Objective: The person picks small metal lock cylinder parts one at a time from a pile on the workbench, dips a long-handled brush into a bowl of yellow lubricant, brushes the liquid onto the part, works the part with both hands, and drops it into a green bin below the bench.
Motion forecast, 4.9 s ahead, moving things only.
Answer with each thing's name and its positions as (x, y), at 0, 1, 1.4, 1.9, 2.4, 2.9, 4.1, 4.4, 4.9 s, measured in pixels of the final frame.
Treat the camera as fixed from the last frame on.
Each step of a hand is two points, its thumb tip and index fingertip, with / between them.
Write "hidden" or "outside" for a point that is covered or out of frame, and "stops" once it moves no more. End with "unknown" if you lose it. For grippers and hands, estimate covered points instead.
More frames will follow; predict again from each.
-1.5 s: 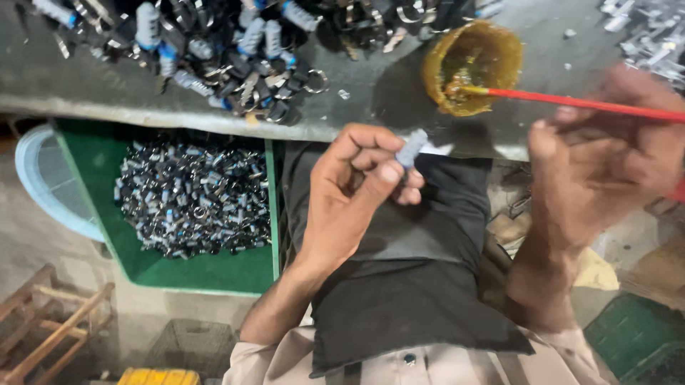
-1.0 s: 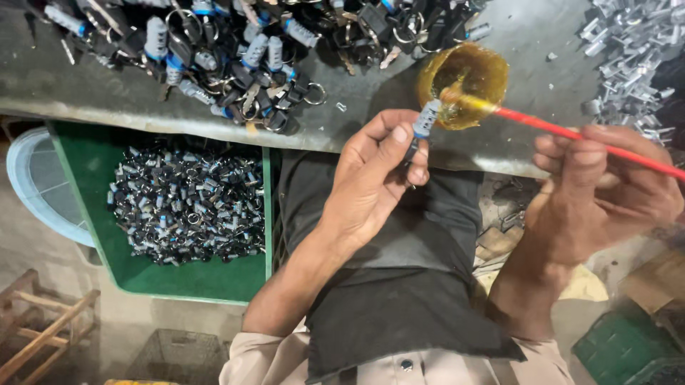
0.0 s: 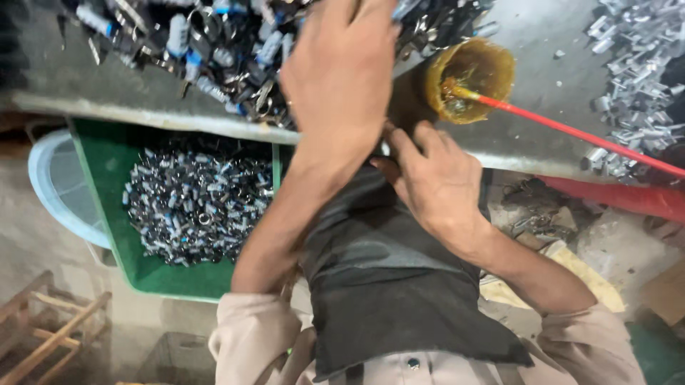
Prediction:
red long-handled brush: (573, 133) (573, 133) (573, 133) (573, 133) (570, 130) (566, 126) (559, 129) stops
grey lock cylinder with keys: hidden (391, 183) (393, 184) (396, 193) (422, 127) (437, 132) hidden hidden hidden
grey lock cylinder with keys: (313, 33) (313, 33) (313, 33) (313, 33) (313, 33) (313, 33) (333, 144) (405, 177) (403, 186)
left hand: (395, 24)/(384, 1) (372, 173)/(393, 170) (375, 174)/(397, 171) (381, 177)/(405, 188) (403, 142)/(411, 128) (404, 145)/(426, 134) (315, 145)/(352, 134) (394, 183)/(407, 167) (402, 195)/(406, 176)
right hand: (382, 167)/(389, 133) (404, 185)/(418, 182) (407, 190)/(418, 182) (407, 201)/(428, 174) (562, 134)/(581, 128) (562, 137)/(565, 126) (445, 176)/(453, 181) (428, 183)/(438, 177) (451, 181)/(452, 197)

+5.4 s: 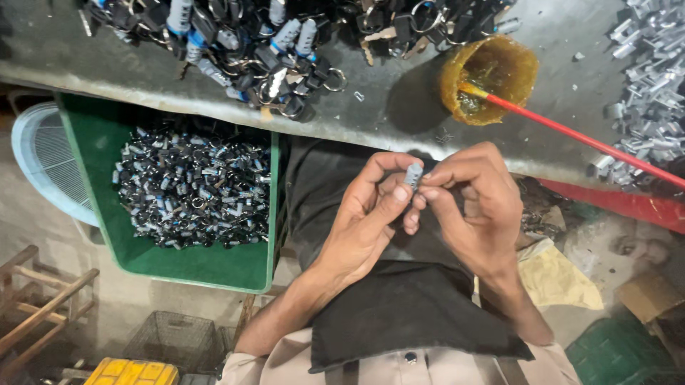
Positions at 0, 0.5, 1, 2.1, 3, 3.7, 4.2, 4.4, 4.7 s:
red long-handled brush: (573, 135) (573, 135) (573, 135) (573, 135) (578, 130) (617, 135) stops
grey lock cylinder with keys: (412, 178) (413, 181) (364, 138) (389, 160) (429, 129) (388, 152) hidden hidden hidden
grey lock cylinder with keys: (306, 38) (306, 38) (306, 38) (306, 38) (306, 38) (306, 38) (306, 38) (291, 35) (273, 31)
left hand: (403, 189)/(415, 166) (405, 194)/(416, 172) (361, 151)/(381, 130) (385, 168)/(395, 148) (408, 139)/(420, 126) (381, 163)/(403, 137) (303, 84)/(283, 61) (322, 37)/(318, 25) (295, 29)/(278, 15)
right hand: (433, 188)/(443, 182) (423, 191)/(440, 187) (446, 164)/(445, 146) (401, 172)/(412, 163) (571, 129)/(590, 127) (564, 153)/(569, 131) (423, 168)/(430, 131) (424, 162)/(419, 146) (423, 155)/(428, 143)

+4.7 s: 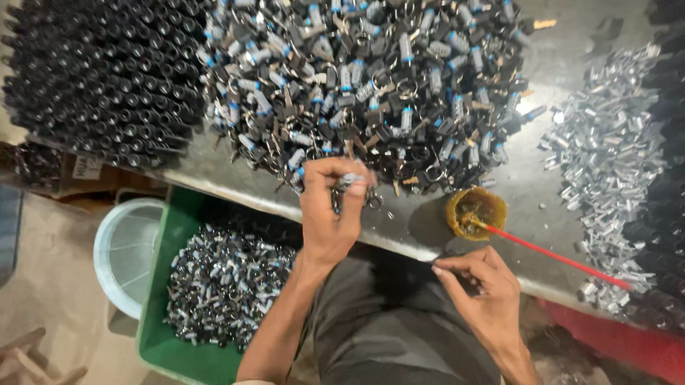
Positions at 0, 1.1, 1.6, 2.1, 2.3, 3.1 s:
grey lock cylinder with keys: (349, 181) (418, 232) (415, 235) (429, 254) (432, 261) (440, 294)
left hand: (361, 181)/(354, 174) (430, 231)/(416, 234) (414, 239)/(425, 228) (423, 262)/(432, 247) (429, 270)/(435, 255) (428, 291)/(441, 284)
right hand: (439, 272)/(442, 262) (437, 251)/(439, 244) (450, 254)/(454, 252) (444, 261)/(449, 253) (444, 272)/(452, 265) (466, 297)/(492, 272)

